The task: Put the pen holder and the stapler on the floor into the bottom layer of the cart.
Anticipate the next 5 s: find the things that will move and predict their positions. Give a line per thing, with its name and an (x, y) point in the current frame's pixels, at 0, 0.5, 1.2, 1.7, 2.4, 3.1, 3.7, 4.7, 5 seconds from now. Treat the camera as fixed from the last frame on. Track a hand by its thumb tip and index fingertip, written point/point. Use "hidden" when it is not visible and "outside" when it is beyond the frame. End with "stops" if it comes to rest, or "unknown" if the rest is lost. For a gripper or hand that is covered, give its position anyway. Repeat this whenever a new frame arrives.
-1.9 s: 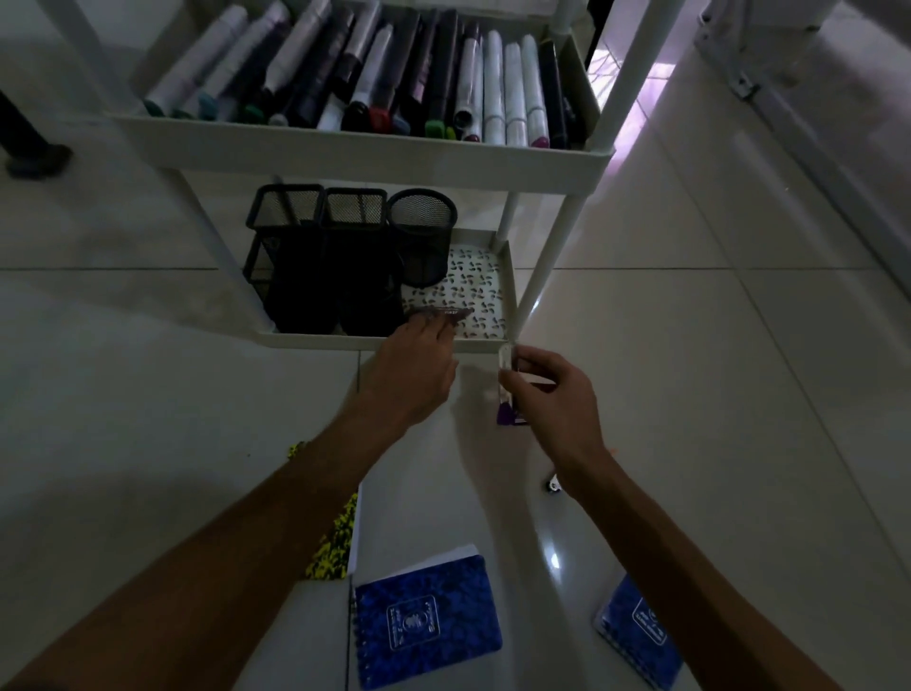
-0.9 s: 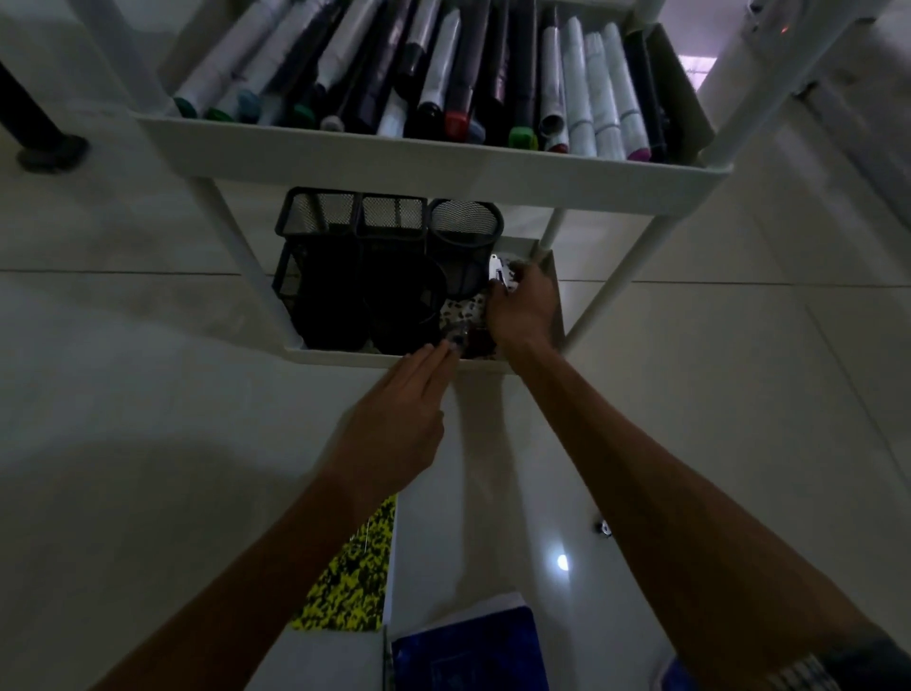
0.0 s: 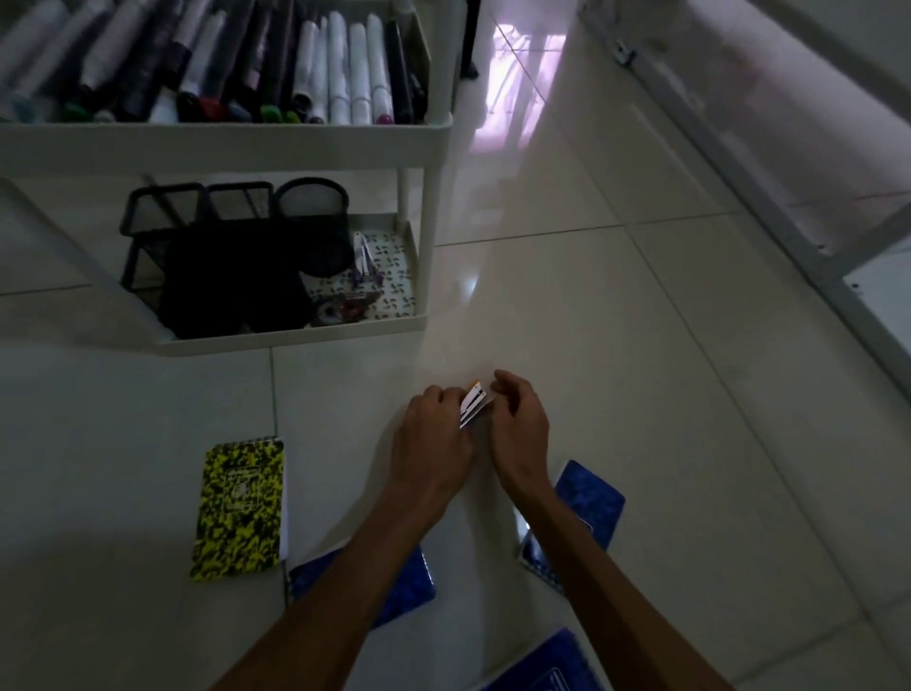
orange and silver stapler: (473, 405) (385, 287) (404, 252) (407, 248) (393, 248) (389, 242) (401, 245) (402, 263) (400, 263)
left hand: (468, 415)/(463, 399) (389, 300)/(373, 285) (417, 268)/(395, 247) (410, 276)/(414, 252) (410, 287)/(408, 259) (411, 286)/(406, 278) (405, 265)/(396, 241) (398, 257)/(399, 236) (416, 280)/(398, 263)
right hand: (498, 397)/(495, 374) (423, 291)/(432, 258) (424, 320)/(435, 272) (428, 318)/(430, 269) (427, 320)/(432, 271) (426, 312)/(429, 265) stops

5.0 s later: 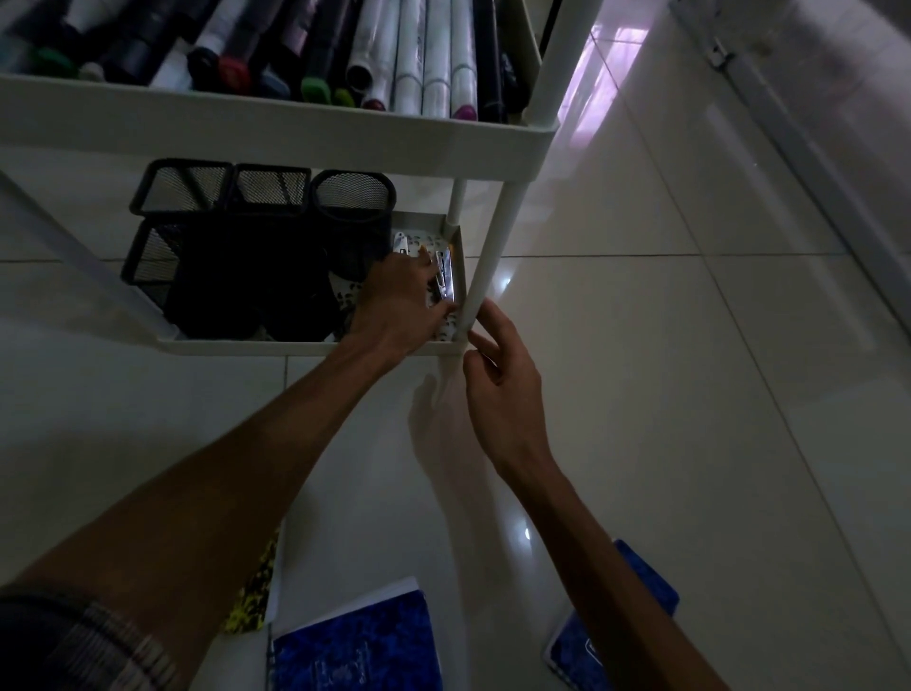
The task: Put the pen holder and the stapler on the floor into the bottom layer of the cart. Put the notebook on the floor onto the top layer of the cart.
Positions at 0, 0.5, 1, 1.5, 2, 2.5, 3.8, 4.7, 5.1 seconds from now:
yellow and black notebook: (253, 591) (253, 591) (253, 591) (220, 584) (210, 566) (232, 570) hidden hidden hidden
small blue spiral notebook: (354, 648) (354, 648) (354, 648) (356, 648) (380, 655) (391, 574) hidden hidden hidden
left hand: (459, 298)/(441, 274) (437, 301)/(448, 270) (282, 490)/(222, 439) (280, 598)/(181, 538) (227, 573)/(198, 538) (223, 581)/(206, 552) unknown
right hand: (469, 344)/(477, 290) (481, 370)/(489, 318) (341, 620)/(376, 515) outside/(366, 592) outside/(397, 625) (386, 614)/(406, 564) unknown

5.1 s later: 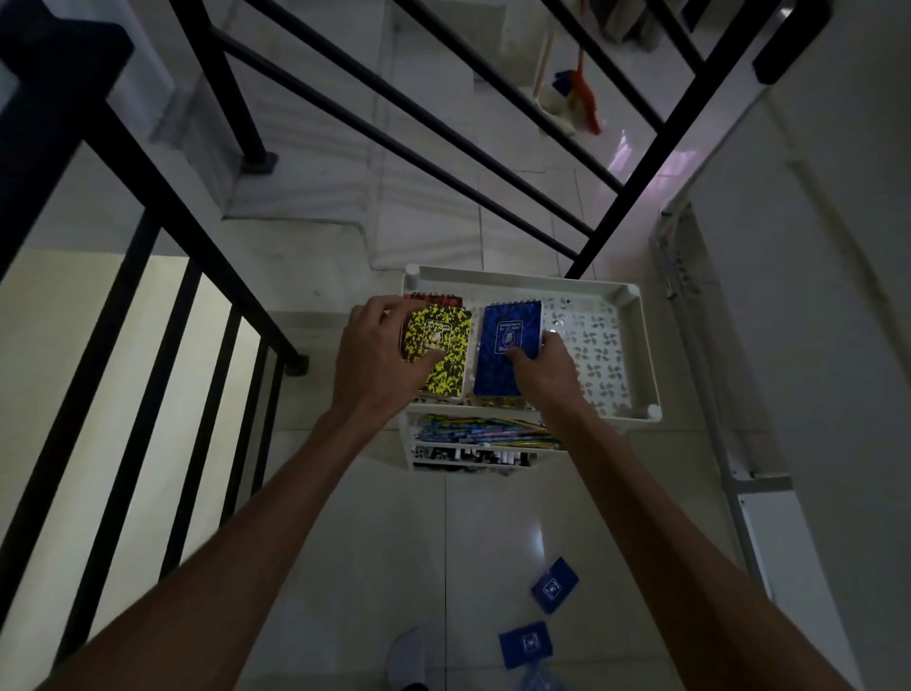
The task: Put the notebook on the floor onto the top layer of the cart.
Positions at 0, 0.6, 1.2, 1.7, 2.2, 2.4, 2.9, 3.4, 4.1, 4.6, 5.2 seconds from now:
small blue spiral notebook: (508, 346) (501, 349) (491, 347) stops
small blue spiral notebook: (554, 586) (554, 586) (554, 586) (554, 586) (554, 586) (554, 586) (554, 586) (554, 586) (550, 584) (545, 586) (560, 647)
small blue spiral notebook: (525, 644) (525, 644) (525, 644) (525, 644) (525, 644) (525, 644) (525, 644) (525, 644) (525, 639) (505, 621) (502, 615)
left hand: (444, 351)/(422, 301) (473, 392)/(457, 307) (474, 363)/(445, 286) (471, 361)/(442, 287) (489, 355)/(460, 288) (522, 400)/(504, 331) (578, 644)/(578, 597) (527, 639)/(523, 610) (524, 652)/(519, 621) (511, 625)/(504, 611) (505, 614)/(506, 605)
right hand: (514, 347)/(524, 341) (493, 365)/(524, 334) (488, 356)/(511, 323) (491, 360)/(519, 313) (508, 362)/(534, 329) (567, 410)/(580, 376) (640, 667)/(643, 642) (567, 638)/(569, 629) (530, 590)/(568, 596) (531, 598)/(556, 595) (573, 643)/(573, 622)

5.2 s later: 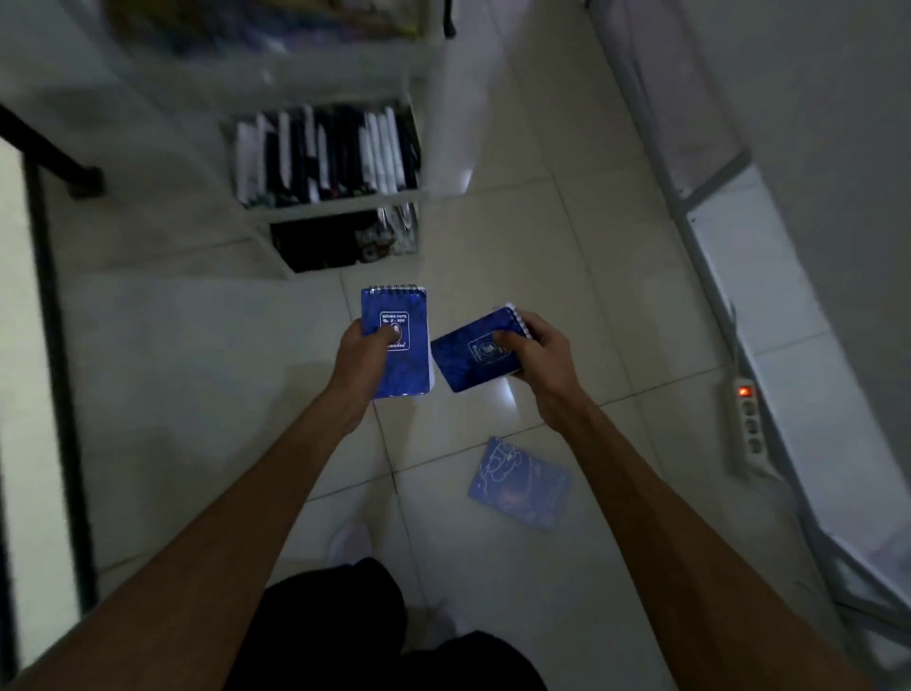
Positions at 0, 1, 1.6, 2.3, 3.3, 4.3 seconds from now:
small blue spiral notebook: (481, 349) outside outside outside outside outside
small blue spiral notebook: (396, 341) hidden outside outside outside outside

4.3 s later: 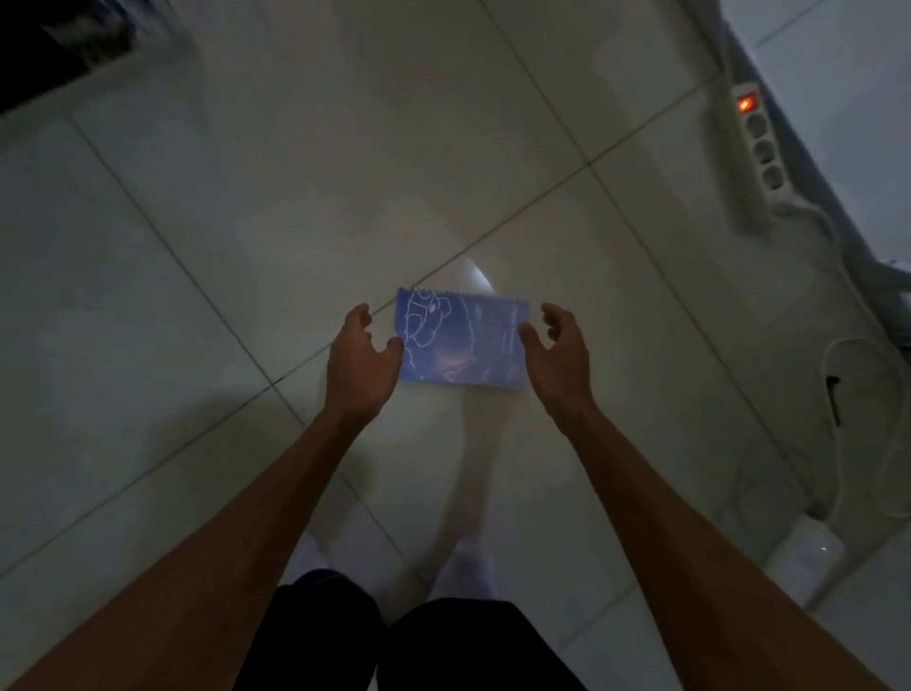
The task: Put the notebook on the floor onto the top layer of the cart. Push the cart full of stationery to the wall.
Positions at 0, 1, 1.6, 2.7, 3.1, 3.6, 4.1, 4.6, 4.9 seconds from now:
large lavender spiral notebook: (461, 339) (421, 329) hidden hidden hidden hidden hidden hidden hidden
left hand: (397, 336)/(360, 304) (356, 319)/(340, 303) unknown
right hand: (523, 326)/(544, 306) (468, 320)/(489, 312) unknown

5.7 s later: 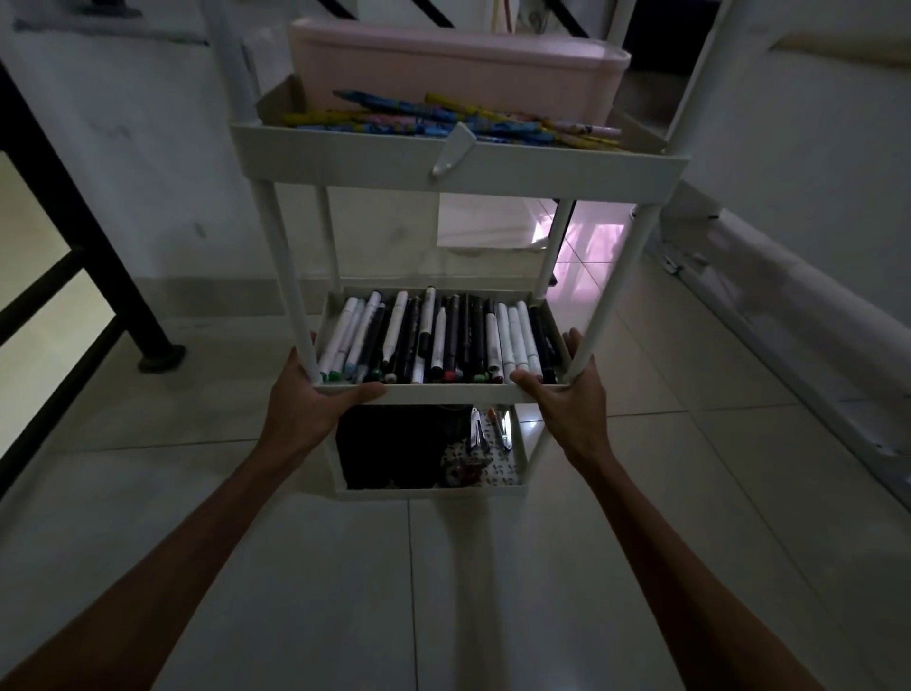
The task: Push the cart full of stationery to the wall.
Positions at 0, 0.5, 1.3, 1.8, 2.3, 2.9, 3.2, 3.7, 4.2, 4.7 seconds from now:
clear tape dispenser: (463, 473) (457, 479) (460, 484) (502, 508) (552, 502) (668, 534) (736, 552) (757, 552) (751, 546) (756, 535)
purple stapler: (475, 430) (474, 438) (478, 445) (526, 468) (584, 464) (726, 498) (817, 521) (855, 524) (832, 517) (828, 502)
orange and silver stapler: (503, 427) (499, 439) (503, 445) (556, 475) (612, 475) (759, 520) (853, 547) (888, 550) (867, 546) (860, 532)
left hand: (387, 379)/(315, 330) (381, 386)/(322, 325) (387, 385)/(339, 324) (447, 400)/(395, 330) (506, 385)/(470, 317) (664, 405)/(630, 340) (754, 418)/(728, 360) (786, 409)/(768, 357) (774, 367)/(736, 333) (807, 349)/(770, 334)
right hand: (510, 372)/(557, 334) (501, 398)/(547, 365) (501, 407)/(555, 352) (563, 434)/(615, 387) (631, 436)/(684, 404) (798, 479)/(876, 463) (899, 509)/outside outside outside outside

